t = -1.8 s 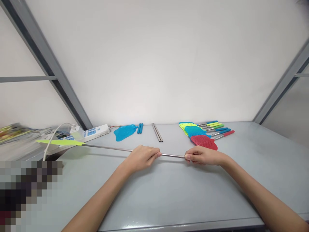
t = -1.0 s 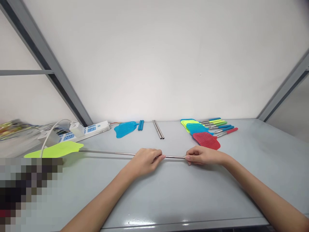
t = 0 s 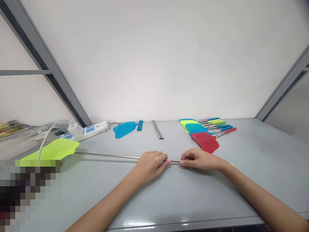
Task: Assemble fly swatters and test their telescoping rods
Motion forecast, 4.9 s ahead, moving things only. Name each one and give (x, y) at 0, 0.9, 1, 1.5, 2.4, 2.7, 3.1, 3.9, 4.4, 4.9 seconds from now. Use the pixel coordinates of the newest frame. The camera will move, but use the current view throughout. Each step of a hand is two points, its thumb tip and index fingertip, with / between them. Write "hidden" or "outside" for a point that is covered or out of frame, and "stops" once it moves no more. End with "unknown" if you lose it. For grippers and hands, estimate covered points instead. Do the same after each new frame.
neon yellow-green telescoping fly swatter: (127, 157) (123, 158) (123, 158) (127, 153) (130, 149) (124, 149) (124, 150) (124, 153) (126, 151) (126, 156)
left hand: (170, 161)/(163, 165) (174, 164)/(166, 168) (174, 164)/(165, 168) (174, 161)/(164, 164) (173, 158)/(164, 161) (169, 156)/(161, 159) (167, 154)/(159, 158) (167, 158)/(159, 162) (169, 158)/(161, 161) (176, 164)/(171, 166)
right hand: (182, 164)/(185, 169) (179, 165)/(182, 171) (179, 165)/(182, 171) (181, 162)/(180, 169) (182, 160)/(182, 167) (185, 158)/(188, 165) (190, 155)/(192, 164) (185, 154)/(189, 163) (185, 157)/(187, 170) (179, 162)/(184, 174)

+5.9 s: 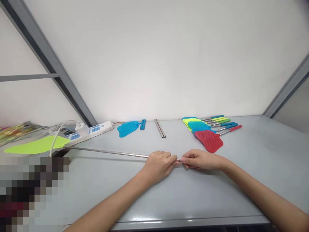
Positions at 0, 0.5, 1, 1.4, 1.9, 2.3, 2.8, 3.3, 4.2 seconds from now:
neon yellow-green telescoping fly swatter: (126, 153) (124, 153) (123, 146) (123, 146) (126, 146) (128, 146) (125, 147) (122, 146) (117, 147)
left hand: (177, 162)/(172, 163) (178, 162)/(169, 163) (178, 155)/(167, 159) (177, 153)/(167, 158) (177, 152)/(167, 156) (177, 152)/(167, 156) (177, 153)/(166, 156) (176, 152)/(166, 156) (168, 151)/(161, 156)
right hand: (181, 161)/(189, 171) (184, 162)/(193, 169) (187, 158)/(196, 162) (189, 156)/(197, 160) (192, 156)/(201, 158) (194, 156)/(203, 158) stops

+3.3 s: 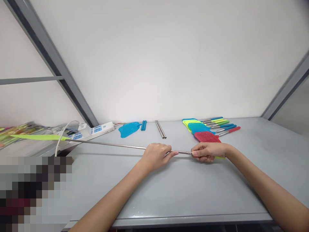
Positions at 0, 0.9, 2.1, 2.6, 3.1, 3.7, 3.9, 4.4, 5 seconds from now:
neon yellow-green telescoping fly swatter: (124, 146) (119, 146) (118, 151) (114, 152) (119, 150) (117, 148) (117, 147) (118, 147) (120, 151)
left hand: (176, 152)/(166, 156) (168, 151)/(161, 156) (168, 153)/(159, 159) (172, 156)/(162, 160) (174, 156)/(164, 160) (170, 153)/(160, 157) (169, 152)/(158, 157) (170, 151)/(160, 156) (166, 151)/(156, 156)
right hand: (194, 155)/(202, 158) (195, 155)/(203, 159) (197, 154)/(202, 162) (189, 156)/(192, 164) (189, 152)/(190, 164) (196, 151)/(200, 157) (196, 151)/(200, 158) (196, 150)/(199, 159) (200, 149)/(201, 156)

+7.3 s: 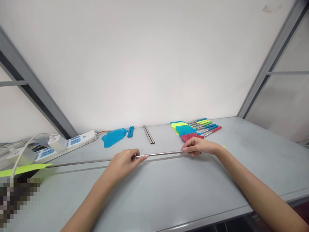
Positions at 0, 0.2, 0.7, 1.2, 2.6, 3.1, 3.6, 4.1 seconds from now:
neon yellow-green telescoping fly swatter: (115, 159) (112, 160) (123, 165) (137, 166) (168, 160) (169, 155) (173, 155) (182, 162)
left hand: (146, 156)/(136, 164) (146, 156)/(138, 164) (154, 162)/(150, 168) (157, 164)/(159, 167) (146, 169)/(167, 158) (136, 154)/(141, 156) (143, 159)/(146, 158) (154, 165)/(156, 163)
right hand: (185, 151)/(186, 156) (185, 152)/(184, 156) (181, 159)/(179, 162) (179, 162)/(178, 166) (184, 162)/(178, 164) (188, 157)/(182, 158) (188, 155)/(183, 155) (182, 163)/(180, 169)

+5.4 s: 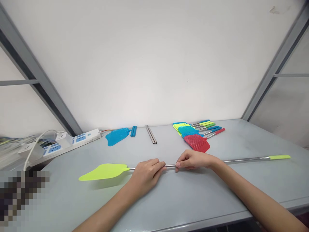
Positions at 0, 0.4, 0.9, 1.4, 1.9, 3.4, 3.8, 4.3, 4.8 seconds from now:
neon yellow-green telescoping fly swatter: (186, 165) (188, 163) (193, 158) (196, 161) (200, 163) (206, 166) (208, 167) (208, 162) (207, 160)
left hand: (164, 169)/(165, 169) (164, 165)/(162, 170) (156, 160)/(150, 167) (159, 164)/(153, 172) (165, 167)/(160, 175) (162, 166)/(159, 175) (156, 157)/(158, 159) (140, 149)/(137, 138) (135, 150)/(137, 149)
right hand: (178, 166)/(177, 174) (180, 164)/(179, 171) (182, 158)/(183, 165) (180, 162)/(182, 168) (178, 165)/(178, 172) (176, 168)/(176, 175) (177, 165)/(177, 171) (179, 160)/(179, 168) (181, 159)/(181, 166)

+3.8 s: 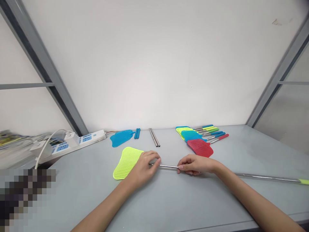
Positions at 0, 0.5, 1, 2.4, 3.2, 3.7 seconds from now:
neon yellow-green telescoping fly swatter: (211, 171) (211, 167) (211, 165) (216, 166) (220, 167) (221, 168)
left hand: (160, 159)/(162, 162) (144, 150)/(141, 140) (139, 151)/(141, 150) (150, 150)/(154, 153) (155, 154)/(159, 158) (155, 154)/(161, 160)
right hand: (181, 168)/(180, 175) (183, 164)/(182, 171) (184, 163)/(184, 170) (186, 165)/(186, 172) (184, 168)/(185, 175) (184, 169)/(184, 176)

